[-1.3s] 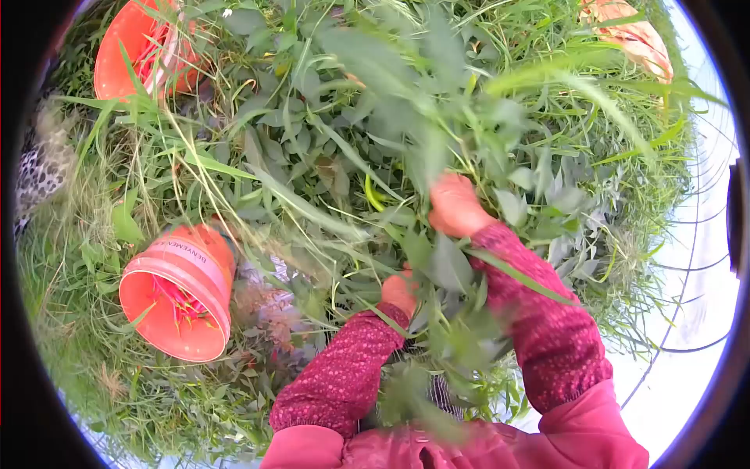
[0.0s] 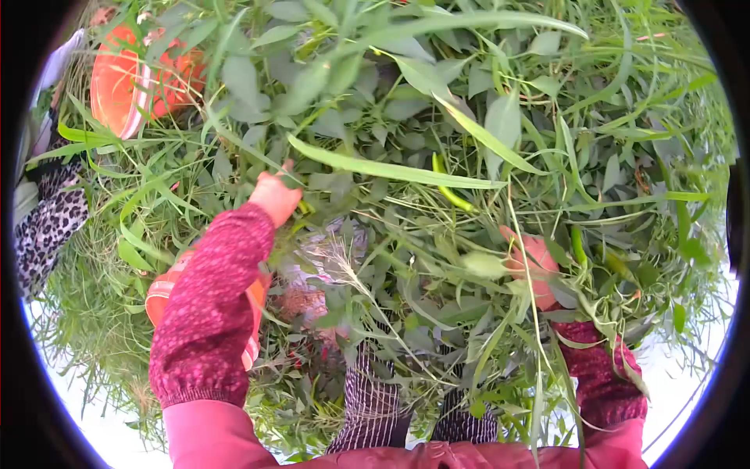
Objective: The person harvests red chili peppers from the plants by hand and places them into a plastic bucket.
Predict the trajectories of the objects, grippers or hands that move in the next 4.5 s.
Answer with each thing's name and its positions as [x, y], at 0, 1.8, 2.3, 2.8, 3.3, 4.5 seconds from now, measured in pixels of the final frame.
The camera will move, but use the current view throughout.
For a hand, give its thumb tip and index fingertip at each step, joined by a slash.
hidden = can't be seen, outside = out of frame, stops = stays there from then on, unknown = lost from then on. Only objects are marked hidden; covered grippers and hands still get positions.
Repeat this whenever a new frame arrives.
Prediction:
left hand: [279, 193]/[285, 184] [250, 200]/[257, 183] [173, 186]/[179, 177] [221, 216]/[226, 202] [268, 210]/[278, 194] [327, 121]/[320, 122]
right hand: [533, 236]/[511, 231] [510, 265]/[509, 260] [539, 277]/[534, 253] [539, 267]/[532, 252] [534, 271]/[531, 252] [402, 209]/[403, 175]

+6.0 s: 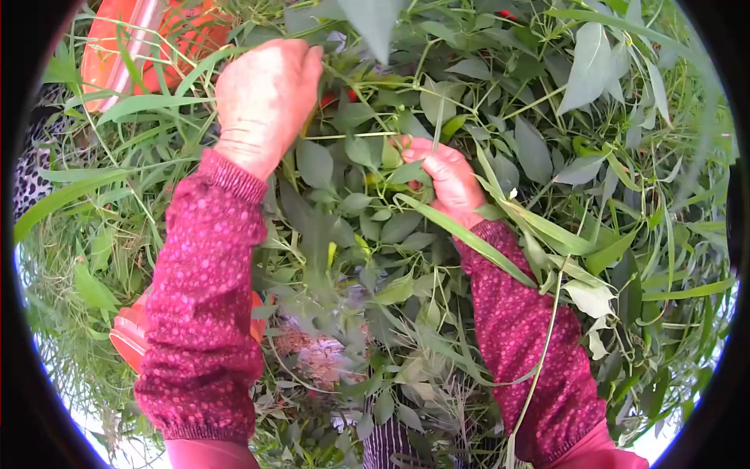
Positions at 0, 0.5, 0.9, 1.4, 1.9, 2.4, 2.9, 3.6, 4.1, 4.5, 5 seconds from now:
bunch of red chili peppers: hidden hidden hidden hidden [342, 103] [332, 138] [317, 200] [411, 92] [398, 78] [387, 67] [372, 53]
left hand: [320, 61]/[299, 72] [365, 103]/[364, 90] [360, 161]/[365, 142] [341, 107]/[335, 106] [323, 124]/[318, 110] [328, 138]/[324, 124] [291, 165]/[277, 136] [394, 93]/[389, 93] [373, 95]/[371, 86] [369, 89]/[368, 83] [386, 97]/[383, 97]
right hand: [408, 154]/[400, 141] [399, 161]/[392, 144] [398, 163]/[389, 146] [403, 164]/[396, 150] [405, 165]/[396, 150] [406, 167]/[398, 151] [348, 210]/[357, 171] [343, 226]/[349, 184] [348, 226]/[354, 183] stops

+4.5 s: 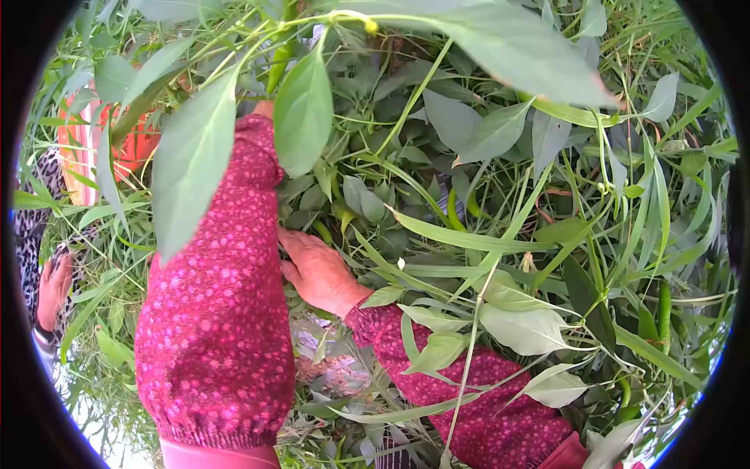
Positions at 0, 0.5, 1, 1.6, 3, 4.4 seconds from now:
orange plastic bucket with a white label: [151, 365] [151, 365] [151, 365] [151, 365] [220, 275] [250, 357]
bunch of red chili peppers: [265, 109] [247, 103] [278, 177] [254, 299] hidden hidden
left hand: [286, 125]/[287, 118] [278, 137]/[276, 138] [279, 190]/[279, 156] [257, 283]/[263, 260] [248, 309]/[263, 303] [205, 345]/[206, 309]
right hand: [284, 266]/[281, 226] [283, 269]/[280, 229] [292, 267]/[285, 220] [327, 271]/[331, 244] [578, 321]/[591, 279] [594, 359]/[596, 340]

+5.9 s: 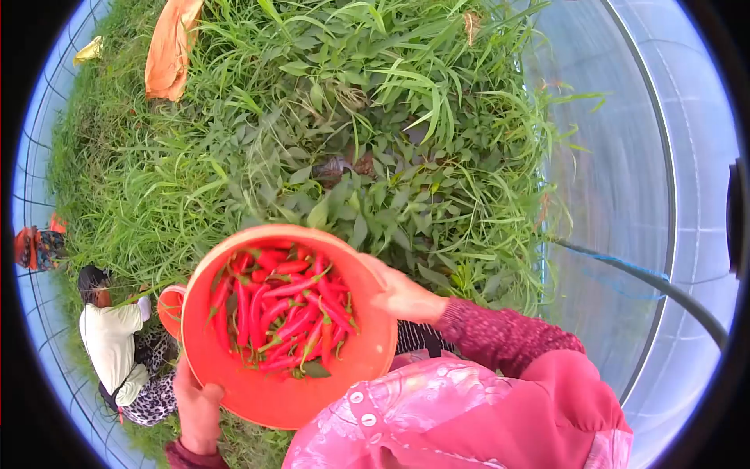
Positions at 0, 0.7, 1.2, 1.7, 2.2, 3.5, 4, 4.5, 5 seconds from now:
orange plastic bucket with a white label: [288, 326] [504, 181] [508, 224] [516, 211] [524, 209] [482, 233] [412, 250] [412, 242] [384, 222]
left hand: [218, 387]/[208, 345] [425, 205]/[412, 166] [453, 227]/[444, 204] [462, 201]/[455, 178] [465, 200]/[460, 180] [414, 269]/[408, 228] [365, 281]/[352, 250] [365, 290]/[350, 263] [349, 265]/[337, 245]
right hand: [366, 300]/[346, 255] [576, 195]/[570, 161] [561, 231]/[553, 208] [568, 230]/[564, 205] [577, 225]/[573, 198] [543, 222]/[548, 194] [467, 225]/[464, 202] [458, 201]/[449, 186] [485, 237]/[486, 232]

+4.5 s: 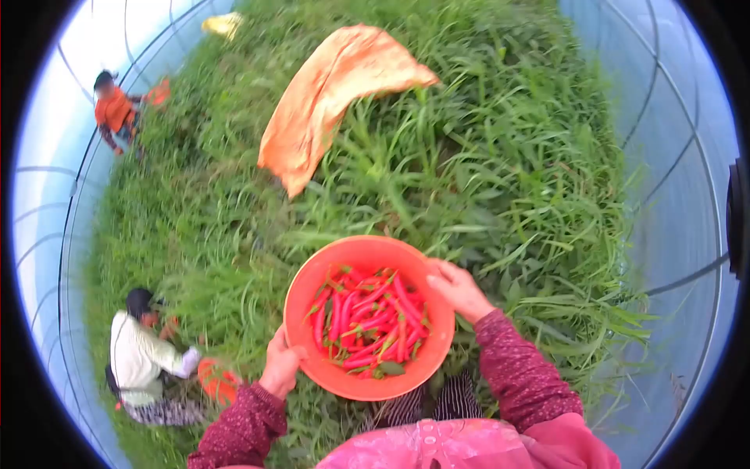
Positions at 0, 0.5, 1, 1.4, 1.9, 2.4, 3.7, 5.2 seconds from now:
orange plastic bucket with a white label: [369, 318] [363, 302] [388, 203] [389, 200] [392, 215] [389, 224] [396, 263] [383, 277]
left hand: [305, 354]/[300, 322] [304, 327]/[300, 306] [331, 223]/[333, 219] [373, 234]/[370, 229] [377, 238]/[374, 239] [370, 229]/[371, 236] [408, 302]/[406, 303] [406, 305]/[396, 307]
right hand: [434, 278]/[429, 263] [513, 350]/[518, 345] [512, 387]/[509, 375] [504, 397]/[506, 380] [505, 382]/[509, 367] [508, 404]/[506, 381] [499, 393]/[502, 382] [493, 391]/[495, 381]

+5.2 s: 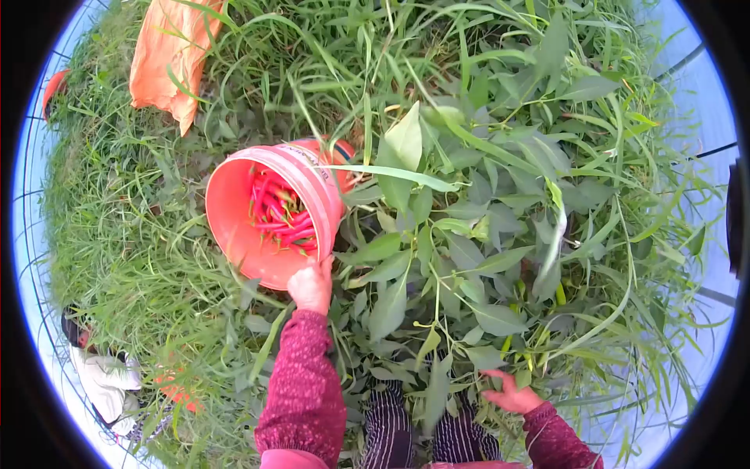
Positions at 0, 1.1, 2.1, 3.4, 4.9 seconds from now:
orange plastic bucket with a white label: [279, 213] [283, 149] [336, 184] stops
red chili pepper: hidden hidden hidden [467, 238] [427, 269]
left hand: [329, 257]/[314, 262] [311, 177]/[312, 165] [387, 240]/[391, 233] [456, 224]/[458, 224] [451, 236]/[447, 233]
right hand: [483, 395]/[485, 373] [504, 382]/[507, 346] [538, 299]/[528, 281] [531, 297]/[533, 274] [533, 302]/[536, 276]

